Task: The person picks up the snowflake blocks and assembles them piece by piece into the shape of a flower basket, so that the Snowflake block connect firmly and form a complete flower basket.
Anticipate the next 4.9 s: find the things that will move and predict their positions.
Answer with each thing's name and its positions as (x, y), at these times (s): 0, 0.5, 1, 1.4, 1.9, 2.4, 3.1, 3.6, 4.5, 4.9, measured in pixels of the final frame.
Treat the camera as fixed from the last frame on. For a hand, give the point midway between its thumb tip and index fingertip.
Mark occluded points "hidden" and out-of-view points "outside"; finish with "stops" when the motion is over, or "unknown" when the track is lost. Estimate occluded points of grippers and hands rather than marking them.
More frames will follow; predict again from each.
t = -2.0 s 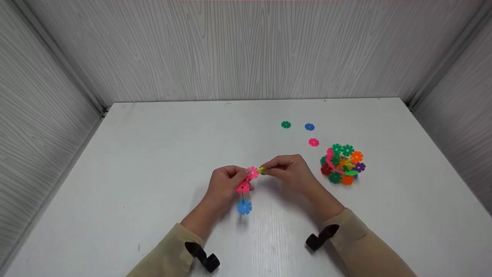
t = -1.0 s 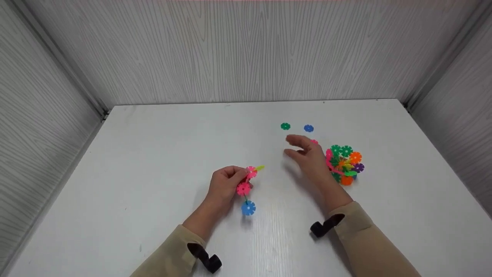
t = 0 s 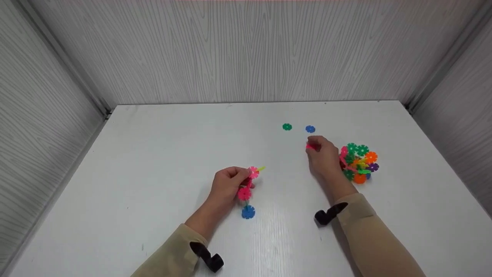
chain of snowflake blocks: (245, 192) (245, 192) (245, 192) (245, 193) (245, 193) (245, 194) (246, 193) (248, 193) (252, 190) (252, 185)
pink snowflake block: (310, 145) (310, 148) (287, 156) (277, 166) (272, 169) (272, 171) (270, 175) (269, 176) (281, 171) (287, 168)
left hand: (246, 168) (247, 168) (247, 168) (247, 168) (249, 169) (249, 170) (249, 171) (249, 171) (256, 172) (255, 173)
right hand: (305, 139) (302, 142) (280, 151) (271, 160) (268, 163) stops

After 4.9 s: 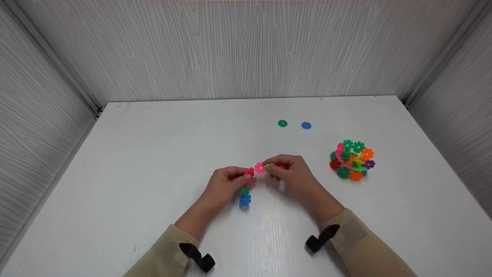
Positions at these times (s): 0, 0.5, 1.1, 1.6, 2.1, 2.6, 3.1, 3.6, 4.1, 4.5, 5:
chain of snowflake blocks: (247, 184) (247, 185) (247, 181) (248, 181) (247, 184) (248, 185) (248, 195) (243, 201) (246, 198) (246, 197) (242, 187)
pink snowflake block: (281, 166) (282, 167) (282, 165) (283, 164) (281, 168) (279, 170) (265, 166) (259, 170) (262, 166) (265, 166) (269, 160)
right hand: (261, 163) (262, 163) (261, 164) (262, 161) (261, 166) (259, 168) (259, 164) (257, 165) (261, 160) (262, 158) (266, 154)

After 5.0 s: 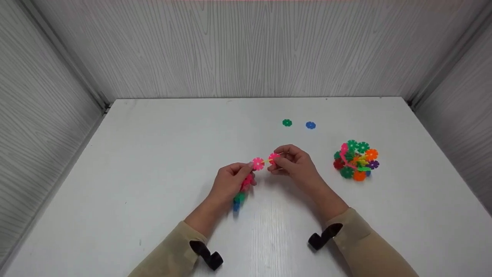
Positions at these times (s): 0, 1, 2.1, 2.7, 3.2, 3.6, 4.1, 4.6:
pink snowflake block: (274, 158) (285, 165) stops
right hand: (270, 152) (264, 160) (261, 160) (264, 159) (263, 160) (263, 161) (263, 162) (266, 159)

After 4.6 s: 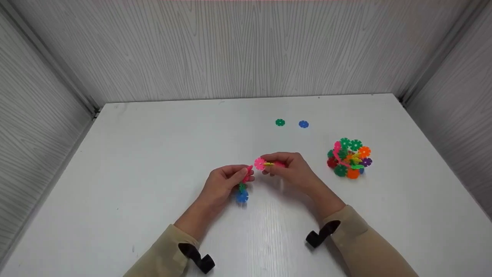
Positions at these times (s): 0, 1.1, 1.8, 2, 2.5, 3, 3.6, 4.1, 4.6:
pink snowflake block: (279, 165) (276, 167) (283, 166) (284, 166) (279, 169) (277, 173) (277, 169) (271, 162) (267, 163)
left hand: (246, 165) (247, 166) (249, 170) (249, 169) (248, 170) (250, 174) (250, 173) (246, 165) (245, 164)
right hand: (259, 160) (256, 162) (260, 162) (260, 160) (255, 163) (253, 168) (255, 167) (260, 156) (262, 157)

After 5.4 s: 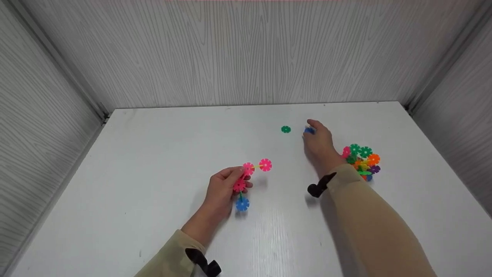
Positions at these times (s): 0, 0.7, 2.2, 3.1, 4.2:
chain of snowflake blocks: (241, 185) (240, 184) (243, 206) (242, 205) (238, 198)
pink snowflake block: (265, 165) (266, 164) (261, 178) (256, 175) (248, 169)
blue snowflake block: (309, 131) (302, 146) (271, 189) (265, 175) (258, 169)
left hand: (242, 165) (242, 164) (254, 174) (249, 173) (242, 166)
right hand: (304, 123) (294, 142) (259, 178) (261, 172) (286, 124)

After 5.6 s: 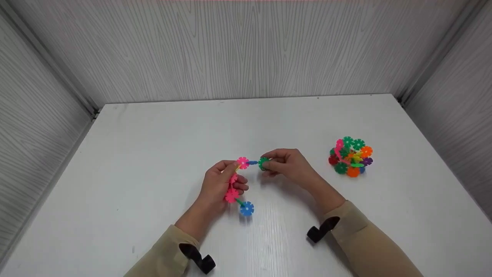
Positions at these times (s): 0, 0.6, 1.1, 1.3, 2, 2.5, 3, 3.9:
chain of snowflake blocks: (232, 193) (233, 193) (233, 194) (233, 194) (235, 193) (231, 169) (245, 147) (239, 143)
pink snowflake block: (243, 162) (244, 164) (246, 164) (245, 164) (249, 166) (254, 152) (272, 139) (266, 133)
blue snowflake block: (253, 162) (253, 163) (254, 164) (254, 164) (257, 167) (261, 156) (277, 147) (272, 140)
green snowflake block: (264, 162) (262, 163) (262, 164) (263, 165) (266, 168) (268, 162) (281, 155) (278, 145)
left hand: (237, 160) (238, 160) (239, 161) (239, 161) (242, 161) (227, 146) (240, 161) (237, 155)
right hand: (259, 158) (259, 159) (260, 160) (260, 160) (261, 164) (265, 157) (278, 150) (308, 144)

